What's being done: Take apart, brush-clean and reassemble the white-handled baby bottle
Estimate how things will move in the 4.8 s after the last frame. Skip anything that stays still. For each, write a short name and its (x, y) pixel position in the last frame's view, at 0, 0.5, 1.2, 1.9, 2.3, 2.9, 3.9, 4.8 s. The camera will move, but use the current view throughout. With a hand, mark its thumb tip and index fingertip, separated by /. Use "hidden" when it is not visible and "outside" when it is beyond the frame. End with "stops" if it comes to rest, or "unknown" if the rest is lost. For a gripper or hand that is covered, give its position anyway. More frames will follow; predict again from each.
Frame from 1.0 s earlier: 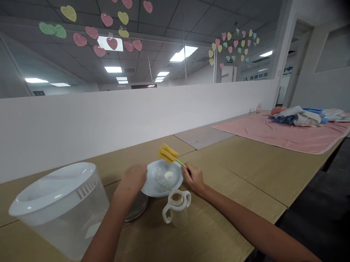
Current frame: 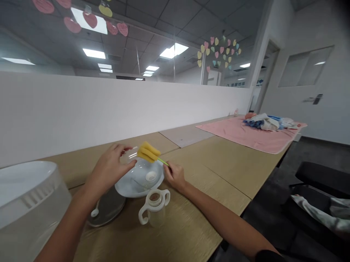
yellow sponge brush with green handle: (153, 155) (158, 157) (148, 163) (151, 156) (156, 152) (155, 147) (153, 153) (147, 149)
clear dome bottle cap: (129, 156) (123, 156) (96, 198) (106, 199) (106, 203) (103, 202) (89, 211) (89, 211)
white screw collar ring: (151, 176) (151, 176) (151, 176) (151, 176) (151, 176) (151, 176) hidden (127, 152)
left hand: (135, 159)/(131, 149) (135, 159)/(137, 145) (111, 191)/(105, 181) (110, 203)/(116, 186) (111, 203)/(118, 189) (114, 203)/(119, 188) (158, 175)/(154, 181) (129, 152)/(128, 144)
right hand: (165, 166)/(166, 173) (167, 166)/(169, 172) (162, 168)/(163, 168) (163, 165)/(165, 167) (170, 161)/(170, 161) (168, 154)/(169, 154) (165, 160)/(165, 159) (164, 170)/(160, 161)

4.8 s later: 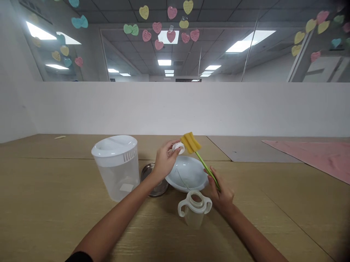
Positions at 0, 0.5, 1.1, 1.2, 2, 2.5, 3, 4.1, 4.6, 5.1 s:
yellow sponge brush with green handle: (195, 151) (190, 155) (189, 155) (190, 155) (195, 158) (198, 160) (196, 172) (191, 165) (189, 165) (192, 164)
white screw collar ring: (178, 148) (175, 140) (173, 139) (175, 140) (182, 146) (185, 150) (183, 169) (154, 181) (158, 188) (158, 188)
left hand: (181, 148)/(181, 140) (175, 141)/(176, 134) (173, 139)/(172, 132) (174, 140)/(175, 134) (183, 149)/(184, 142) (185, 157)/(188, 142) (191, 163)/(175, 173) (156, 187)/(156, 182) (162, 180)/(163, 177) (188, 182)/(186, 183)
right hand: (209, 178)/(207, 167) (207, 180)/(202, 172) (207, 181)/(206, 172) (208, 181)/(206, 172) (207, 178)/(203, 169) (207, 179)/(203, 169) (208, 183)/(201, 174) stops

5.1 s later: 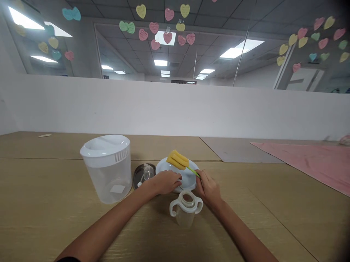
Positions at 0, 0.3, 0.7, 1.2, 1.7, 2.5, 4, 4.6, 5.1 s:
small clear straw piece: (179, 187) (180, 179) (168, 161) (169, 157) (165, 159) hidden hidden hidden hidden
left hand: (181, 182)/(179, 183) (179, 178)/(180, 179) (172, 162)/(173, 163) (165, 157)/(169, 159) (162, 164)/(167, 163) (151, 186)/(158, 177) (150, 194)/(152, 185) (150, 189)/(152, 185) (142, 191)/(150, 183)

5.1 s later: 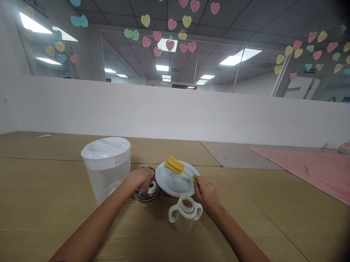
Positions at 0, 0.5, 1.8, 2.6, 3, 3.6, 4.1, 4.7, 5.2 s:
white screw collar ring: (151, 187) (151, 187) (151, 187) (151, 186) (152, 186) (152, 185) (150, 181) (150, 179) (150, 178)

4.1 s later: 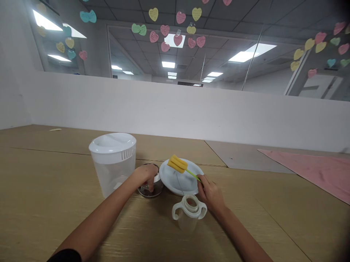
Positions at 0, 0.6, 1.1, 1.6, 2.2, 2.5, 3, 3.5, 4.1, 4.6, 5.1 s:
white screw collar ring: (156, 178) (155, 176) (155, 174) (155, 175) (155, 178) (155, 179) (155, 180) (156, 175) (152, 178) (147, 185) (147, 184)
left hand: (149, 192)/(151, 182) (148, 194)/(152, 181) (150, 191)/(152, 181) (151, 192)/(152, 180) (152, 191)/(152, 182) (150, 188)/(152, 183) (150, 188)/(153, 184) (152, 182)/(154, 176) (153, 187)/(152, 176) (153, 185)/(153, 177) (181, 192)/(171, 193)

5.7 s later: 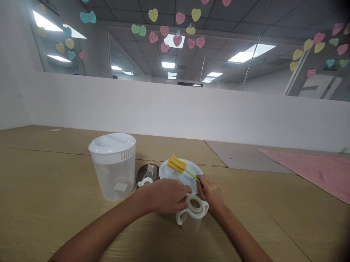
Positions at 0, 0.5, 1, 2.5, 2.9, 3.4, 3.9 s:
yellow sponge brush with green handle: (182, 168) (182, 168) (182, 168) (192, 165) (187, 167) (186, 170) (186, 171)
baby bottle with white handles: (192, 212) (197, 212) (199, 215) (168, 160) (164, 158) stops
left hand: (191, 205)/(184, 203) (204, 233)/(199, 206) (203, 236)/(201, 207) (174, 170)/(169, 155) (167, 166)/(167, 154) (166, 160)/(171, 159) (168, 159)/(172, 161)
right hand: (199, 182)/(195, 179) (200, 182)/(196, 179) (200, 182)/(196, 180) (205, 178)/(202, 172) (202, 179)/(200, 172) (200, 180)/(200, 175) (200, 181)/(199, 175)

